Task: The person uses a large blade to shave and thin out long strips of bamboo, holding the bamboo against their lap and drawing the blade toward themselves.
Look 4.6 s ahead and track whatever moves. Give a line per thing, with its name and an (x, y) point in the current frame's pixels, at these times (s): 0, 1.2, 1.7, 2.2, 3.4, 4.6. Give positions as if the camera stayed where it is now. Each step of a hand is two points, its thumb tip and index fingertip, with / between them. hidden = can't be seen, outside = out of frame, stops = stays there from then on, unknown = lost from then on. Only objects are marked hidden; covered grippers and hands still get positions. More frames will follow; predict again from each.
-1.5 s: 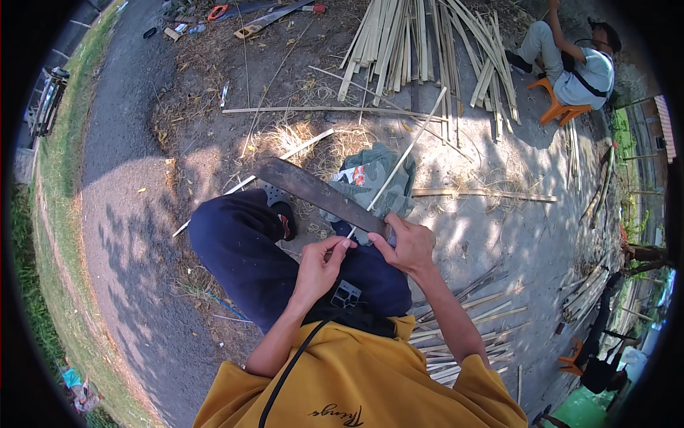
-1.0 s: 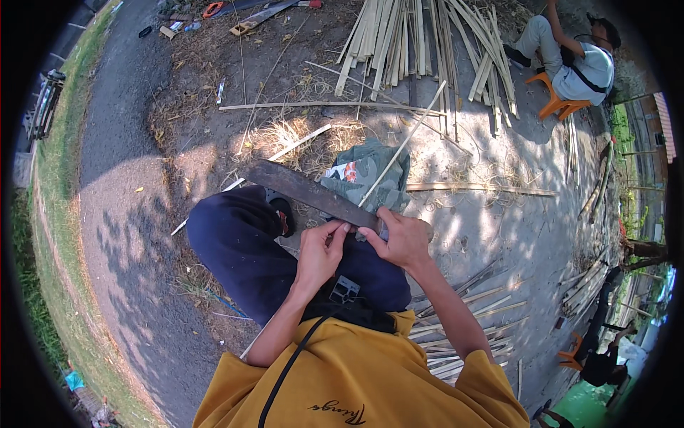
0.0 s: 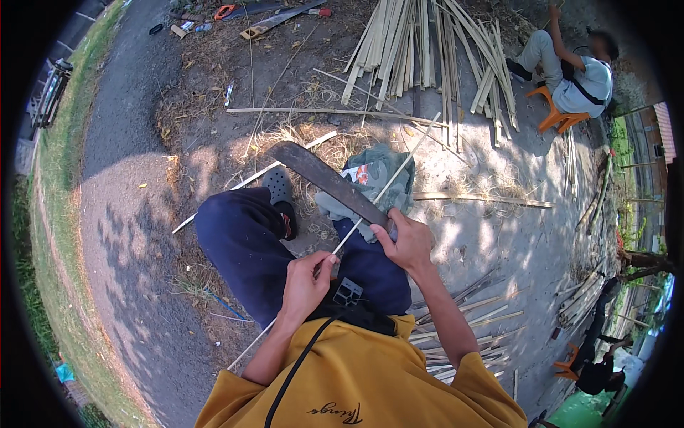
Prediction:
large machete blade: (333, 186) (334, 181) (337, 175) (340, 167) (338, 183) (328, 173)
thin pale bamboo strip: (338, 248) (321, 260) (296, 298) (272, 299) (325, 262) (320, 263)
left hand: (331, 255)/(334, 255) (318, 264)/(320, 260) (292, 304)/(293, 300) (280, 309)/(270, 299) (357, 212)/(360, 218) (352, 214)/(354, 217)
right hand: (372, 225)/(390, 217) (372, 220)/(390, 214) (372, 217)/(388, 213) (372, 210)/(385, 206) (371, 221)/(394, 216) (364, 214)/(381, 214)

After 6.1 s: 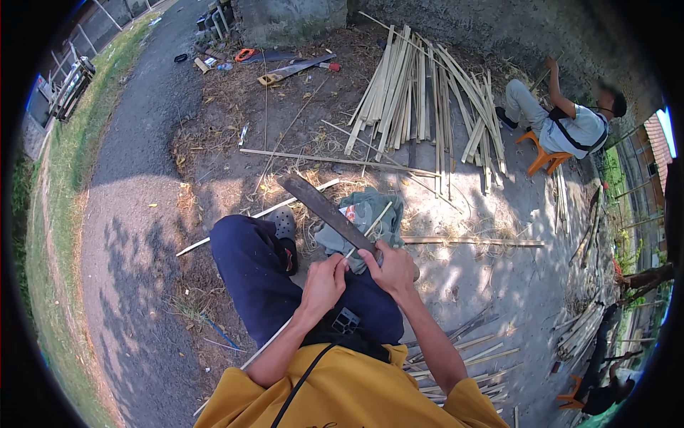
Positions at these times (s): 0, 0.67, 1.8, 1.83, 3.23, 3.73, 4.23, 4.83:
thin pale bamboo strip: (305, 304) (283, 323) (230, 211) stops
thin bamboo strip with yellow mark: (266, 107) (266, 107) (266, 107) (266, 107) (265, 96) (301, 75) (335, 145) (335, 145)
left hand: (341, 258)/(342, 263) (327, 281)/(328, 284) (272, 193)/(270, 197) (275, 194)/(274, 198) (268, 150)/(266, 154) (316, 136)/(311, 141) (204, 212)/(201, 220) (213, 151)/(213, 151)
right hand: (360, 249)/(377, 249) (364, 246)/(379, 245) (409, 268)/(412, 268) (412, 270)/(415, 271) (428, 283)/(429, 282) (412, 182)/(413, 167) (422, 131)/(426, 116) (453, 168)/(455, 166)

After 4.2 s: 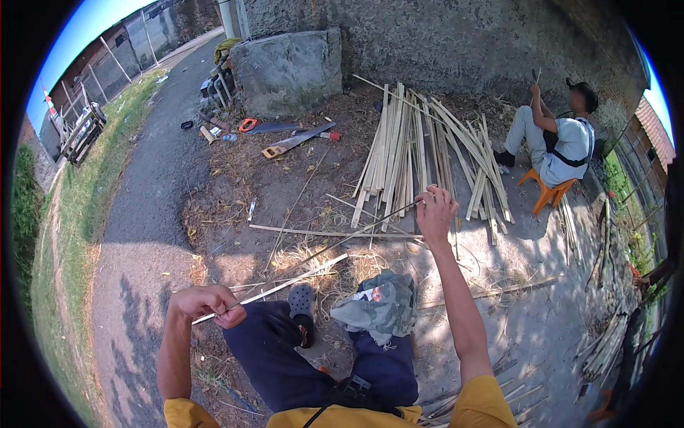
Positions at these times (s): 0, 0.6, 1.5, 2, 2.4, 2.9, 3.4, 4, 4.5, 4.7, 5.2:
thin bamboo strip with yellow mark: (333, 245) (335, 238) (339, 174) (331, 110) (337, 93) (335, 93) (344, 95) (341, 109) (345, 172) (351, 189) (367, 207)
left hand: (217, 305)/(215, 310) (221, 237)/(221, 237) (217, 207)/(214, 213) (217, 189)/(229, 193) (195, 196)/(223, 188) (198, 195)/(224, 184) (206, 193)/(233, 189) (222, 197)/(236, 198) (216, 202)/(218, 203) (217, 202)/(218, 200) (225, 204)/(223, 203)
right hand: (420, 203)/(423, 189) (453, 238)/(455, 235) (474, 219)/(473, 226) (473, 193)/(455, 188) (508, 182)/(482, 168) (515, 188)/(488, 170) unknown

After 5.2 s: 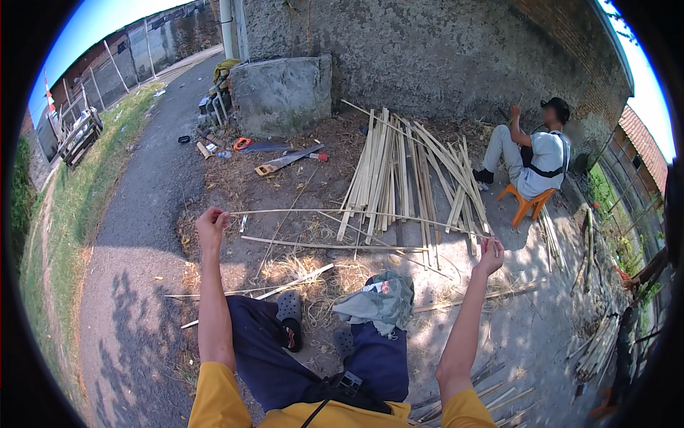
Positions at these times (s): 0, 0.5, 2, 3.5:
thin bamboo strip with yellow mark: (353, 212) (369, 160) (341, 88) (318, 225)
left hand: (225, 210)/(223, 209) (227, 200)/(223, 204) (219, 196)/(222, 190) (168, 231)/(172, 226)
right hand: (492, 233)/(494, 235) (492, 228)/(493, 231) (464, 203)/(465, 197) (489, 212)/(493, 211)

